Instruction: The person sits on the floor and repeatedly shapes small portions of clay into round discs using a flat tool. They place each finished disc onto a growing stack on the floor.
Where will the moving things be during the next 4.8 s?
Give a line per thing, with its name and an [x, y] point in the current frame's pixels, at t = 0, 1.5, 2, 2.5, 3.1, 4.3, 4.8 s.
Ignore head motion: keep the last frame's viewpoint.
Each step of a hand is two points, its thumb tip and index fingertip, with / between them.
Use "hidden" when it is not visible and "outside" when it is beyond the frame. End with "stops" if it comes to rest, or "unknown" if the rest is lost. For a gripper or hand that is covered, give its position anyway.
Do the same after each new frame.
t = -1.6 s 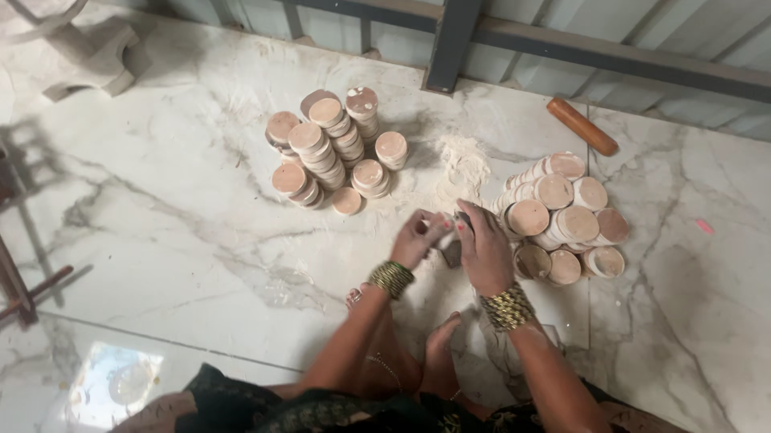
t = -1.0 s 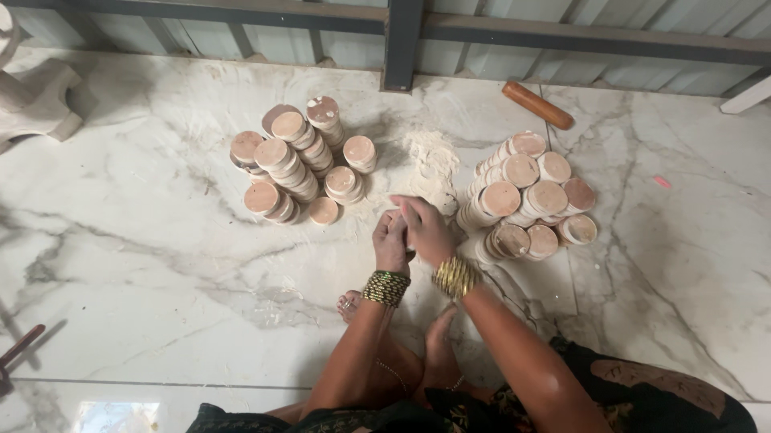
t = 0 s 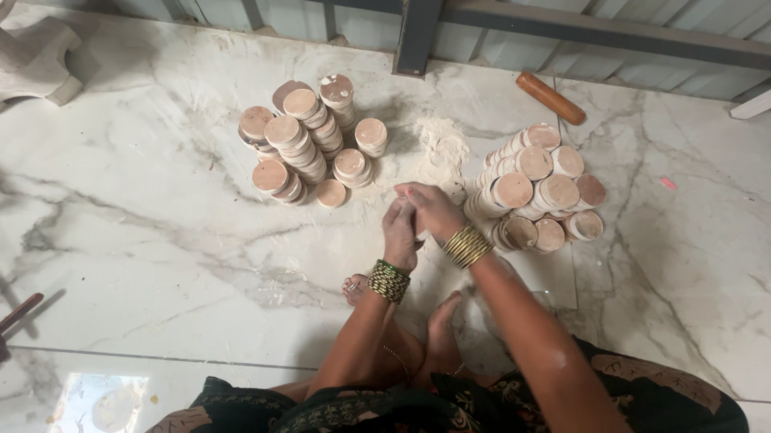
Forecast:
reddish-brown round disc: [417, 225] hidden [649, 297] stops
pale tan round disc: [370, 133] [370, 133] [370, 133] [515, 242] [583, 307] hidden [527, 349]
left hand: [409, 203]/[413, 205] [380, 176]/[392, 169] [346, 130]/[363, 127] [439, 255]/[438, 236] [516, 257]/[521, 259] [387, 249]/[392, 255] [487, 293]/[489, 288]
right hand: [401, 185]/[391, 182] [549, 247]/[563, 227] [393, 110]/[391, 86] [479, 236]/[486, 192] [542, 295]/[530, 260] [389, 279]/[396, 249] [592, 221]/[582, 209]

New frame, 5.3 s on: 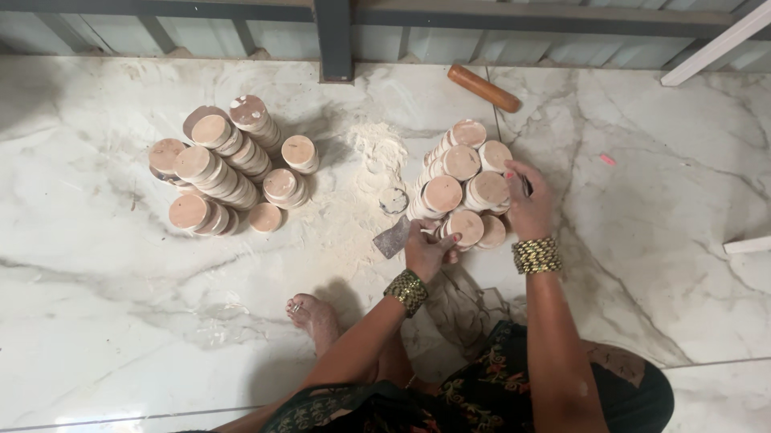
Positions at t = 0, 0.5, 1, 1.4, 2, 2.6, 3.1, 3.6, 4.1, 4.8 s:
small gray flat scraper: [525, 183] [480, 224] [425, 272] [374, 317] [348, 238] hidden hidden hidden hidden hidden
pale tan round disc: [465, 227] [473, 198] stops
pale tan round disc: [299, 150] [299, 150] [299, 150] [207, 227] [236, 221] [256, 185] hidden hidden hidden [370, 205]
left hand: [457, 234]/[434, 227] [394, 276]/[358, 236] [389, 332]/[350, 294] [264, 231]/[241, 191] [291, 231]/[281, 203] [290, 169]/[284, 161] [315, 173]/[316, 167] [323, 162]/[327, 160] [341, 158]/[349, 159] [360, 183]/[371, 181]
right hand: [511, 174]/[507, 163] [420, 268]/[425, 246] [407, 327]/[413, 302] [360, 300]/[359, 297] [332, 225]/[333, 218] [334, 168]/[333, 159] [295, 170]/[298, 160] [314, 163]/[315, 147] [343, 166]/[342, 145] [382, 218]/[378, 190]

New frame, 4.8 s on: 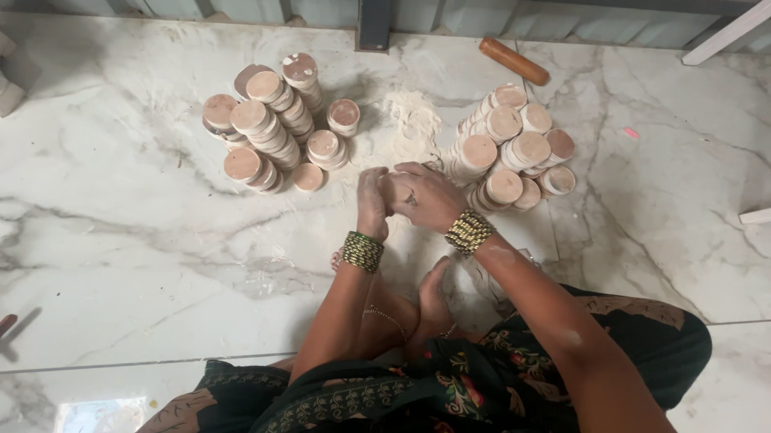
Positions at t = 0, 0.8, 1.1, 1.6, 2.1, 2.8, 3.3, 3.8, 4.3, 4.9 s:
small gray flat scraper: hidden hidden hidden [410, 177] [371, 236] hidden hidden hidden hidden [369, 231]
pale tan round disc: [390, 192] [564, 213] [539, 210] [476, 203] stops
small pale tan disc: [323, 144] [323, 144] [323, 144] [307, 156] [291, 169] hidden hidden hidden hidden [341, 207]
left hand: [373, 171]/[384, 170] [364, 188]/[365, 187] [326, 192]/[309, 178] [309, 185]/[308, 154] [297, 181]/[299, 163] [325, 181]/[330, 178] [337, 172]/[341, 168] [360, 178]/[366, 180] [347, 192]/[351, 190] [324, 195]/[326, 196]
right hand: [397, 208]/[393, 179] [510, 215]/[524, 194] [535, 212]/[546, 204] [411, 184]/[411, 176] [370, 229]/[372, 215] [321, 213]/[313, 190] [339, 178]/[331, 156] [354, 183]/[345, 166] [344, 175]/[334, 177] [378, 239]/[382, 217]

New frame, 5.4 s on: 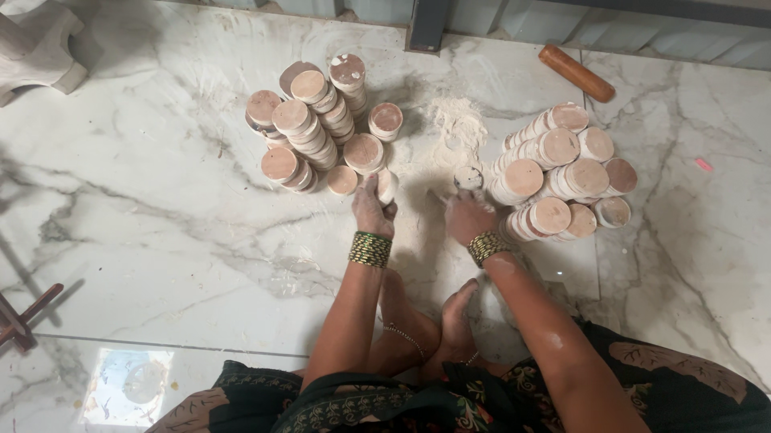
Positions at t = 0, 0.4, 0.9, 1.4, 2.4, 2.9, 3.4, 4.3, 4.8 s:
dark rectangular flat sheet: [408, 176] [408, 176] [408, 176] [408, 176] [408, 176] [408, 176] [408, 176] [360, 87] [331, 58]
small gray flat scraper: [438, 197] [436, 194] hidden hidden hidden hidden [462, 158] [368, 244] [396, 171]
small pale tan disc: [385, 186] [382, 188] [378, 187] [373, 177] [400, 168] [430, 193] [454, 212] [459, 206] [459, 206]
left hand: [372, 176]/[374, 175] [367, 176]/[371, 178] [366, 177]/[371, 179] [365, 184]/[363, 172] [401, 172]/[405, 171] [411, 178]/[405, 180] [440, 209]/[441, 193] [389, 153]/[380, 146] [366, 138]/[357, 135]
right hand: [447, 204]/[448, 194] [443, 199]/[447, 197] [441, 206]/[443, 202] [410, 205]/[412, 195] [404, 147]/[393, 153] [417, 170]/[415, 160] [452, 161]/[463, 145] [364, 234]/[364, 234] [390, 157]/[388, 159]

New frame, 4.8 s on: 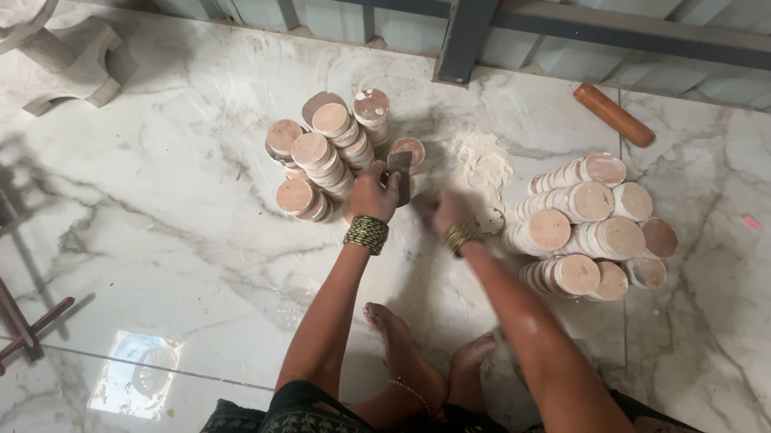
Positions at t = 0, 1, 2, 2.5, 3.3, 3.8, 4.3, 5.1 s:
dark rectangular flat sheet: [399, 177] [412, 198] [437, 255] [445, 313] stops
small gray flat scraper: [426, 210] [413, 304] [454, 217] [453, 243] [410, 280] [407, 273] [454, 218] hidden
pinkish round disc: [386, 190] [386, 190] [386, 190] [386, 190] [393, 193] [397, 195] [403, 208] [427, 224]
left hand: [399, 175]/[390, 171] [407, 186]/[398, 183] [433, 242]/[423, 237] [426, 232]/[416, 229] [387, 176]/[392, 153] [408, 217]/[390, 174] [421, 194]/[392, 176] [430, 192]/[424, 186]
right hand: [422, 196]/[419, 197] [416, 305]/[410, 293] [460, 221]/[465, 213] [451, 249]/[455, 237] [416, 291]/[410, 268] [410, 282]/[402, 261] [440, 223]/[446, 204] [428, 224]/[460, 186]

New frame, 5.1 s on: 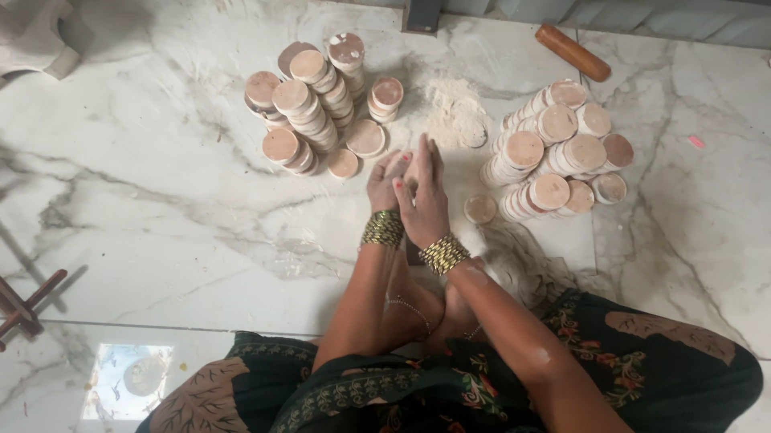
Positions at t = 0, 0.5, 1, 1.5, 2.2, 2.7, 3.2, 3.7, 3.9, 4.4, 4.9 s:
small gray flat scraper: hidden hidden [395, 173] [426, 176] [438, 170] [445, 167] hidden hidden hidden hidden hidden
pinkish round disc: [399, 168] [386, 172] [392, 171] [398, 170] [412, 183] [422, 192] [423, 205] [408, 202] [414, 205] [428, 213] [413, 200]
left hand: [401, 151]/[395, 147] [391, 156]/[387, 156] [391, 164]/[390, 156] [384, 157]/[384, 153] [396, 163]/[402, 159] [409, 171]/[405, 171] [411, 173]/[422, 168] [402, 172]/[410, 168] [386, 170]/[398, 165] [418, 183]/[423, 189] [401, 203]/[395, 187]
right hand: [402, 177]/[429, 136] [394, 187]/[401, 156] [390, 177]/[400, 140] [422, 165]/[419, 130] [399, 181]/[404, 154] [438, 160]/[430, 135] [402, 168]/[397, 159] [389, 160]/[391, 147] [378, 178]/[391, 146] [413, 165]/[409, 166] [452, 225]/[443, 203]

